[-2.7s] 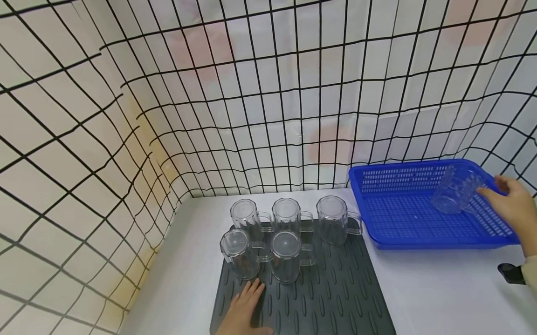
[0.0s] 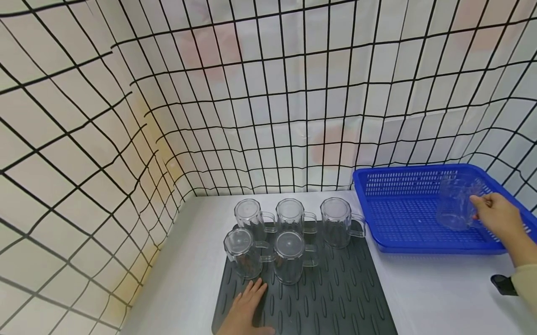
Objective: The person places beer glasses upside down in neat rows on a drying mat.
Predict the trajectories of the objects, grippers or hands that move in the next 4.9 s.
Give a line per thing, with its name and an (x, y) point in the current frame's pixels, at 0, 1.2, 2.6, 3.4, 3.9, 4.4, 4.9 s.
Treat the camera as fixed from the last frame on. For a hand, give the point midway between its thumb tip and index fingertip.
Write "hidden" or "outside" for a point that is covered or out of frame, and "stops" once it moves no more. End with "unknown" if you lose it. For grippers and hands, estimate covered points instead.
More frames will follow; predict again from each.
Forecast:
clear beer mug with handle: (458, 202) (434, 192) (369, 217) (343, 243) (333, 255) (328, 258) (333, 253)
right hand: (481, 200) (463, 194) (398, 218) (375, 241) (363, 252) (358, 255) (363, 256)

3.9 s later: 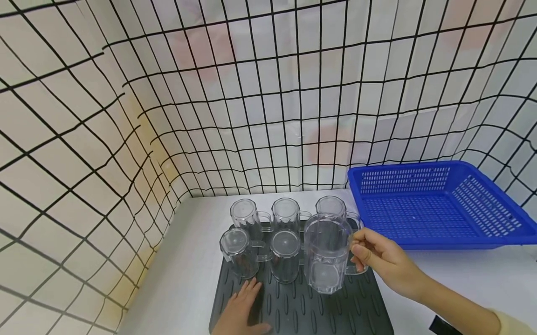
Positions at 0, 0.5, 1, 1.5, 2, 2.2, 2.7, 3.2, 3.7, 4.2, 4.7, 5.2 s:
clear beer mug with handle: (327, 253) (322, 256) (328, 251) (324, 266) (322, 280) (322, 280) (325, 278) (332, 284) (335, 286) (336, 280) (338, 272) (339, 256)
left hand: (270, 304) (300, 294) (315, 272) (313, 249) (318, 249) (321, 250) (319, 245) (325, 247) (331, 259) (337, 268) (339, 260) (343, 247)
right hand: (357, 249) (352, 252) (356, 254) (354, 271) (351, 296) (351, 296) (367, 264) (377, 253) (368, 257) (366, 261) (366, 260) (365, 249)

